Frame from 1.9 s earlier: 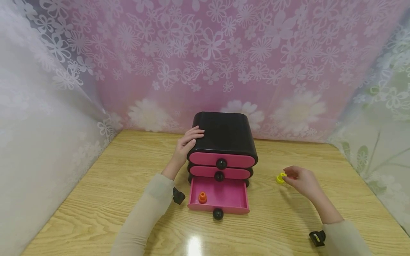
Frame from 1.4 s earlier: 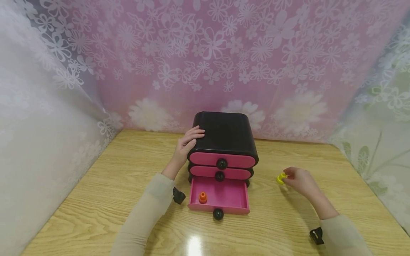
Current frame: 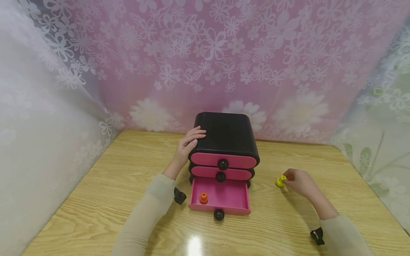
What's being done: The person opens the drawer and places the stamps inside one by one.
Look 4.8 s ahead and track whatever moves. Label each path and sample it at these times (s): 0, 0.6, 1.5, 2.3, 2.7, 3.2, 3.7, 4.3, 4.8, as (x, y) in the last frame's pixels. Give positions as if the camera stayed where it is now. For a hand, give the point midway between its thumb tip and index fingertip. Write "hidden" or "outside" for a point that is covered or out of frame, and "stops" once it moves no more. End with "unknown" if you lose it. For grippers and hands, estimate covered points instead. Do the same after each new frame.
yellow stamp: (281, 181) (276, 180) (262, 189) (247, 191) (238, 193) (227, 196) (223, 198) stops
right hand: (286, 179) (281, 180) (267, 189) (252, 190) (244, 192) (232, 196) (228, 197) stops

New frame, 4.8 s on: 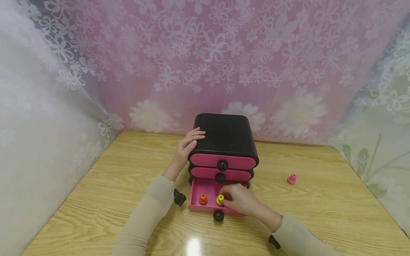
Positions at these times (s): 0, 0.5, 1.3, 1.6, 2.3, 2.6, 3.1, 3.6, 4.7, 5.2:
right hand: (225, 200) (226, 198) (246, 188) (256, 185) (280, 172) (288, 169) (301, 168) (298, 172) (296, 177) (294, 176)

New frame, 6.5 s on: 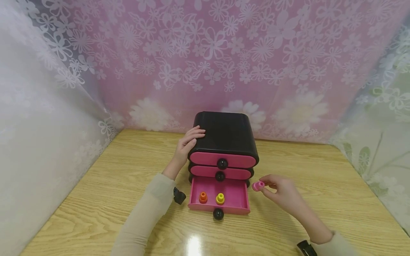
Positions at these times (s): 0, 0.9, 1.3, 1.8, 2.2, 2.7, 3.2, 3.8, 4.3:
pink stamp: (258, 186) (240, 193) (237, 196) stops
right hand: (262, 185) (244, 192) (242, 195) stops

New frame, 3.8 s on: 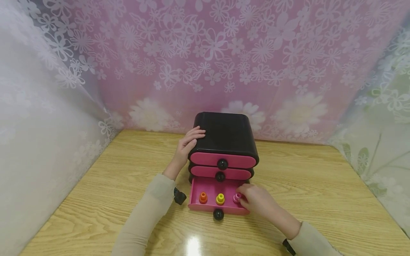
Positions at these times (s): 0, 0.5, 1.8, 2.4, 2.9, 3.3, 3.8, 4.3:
pink drawer with black knob: (219, 198) (219, 198) (219, 198) (219, 199) (220, 199) (220, 199) (220, 193) (220, 187)
right hand: (242, 198) (241, 197) (222, 221) (221, 219) (220, 219) (220, 219) (220, 210) (219, 199)

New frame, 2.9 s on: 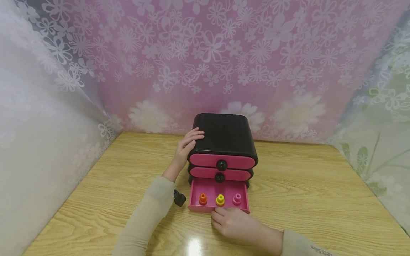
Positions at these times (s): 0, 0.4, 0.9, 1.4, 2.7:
pink drawer with black knob: (219, 200) (219, 200) (219, 194) (219, 188) hidden
right hand: (219, 220) (219, 220) (220, 211) (219, 200) unknown

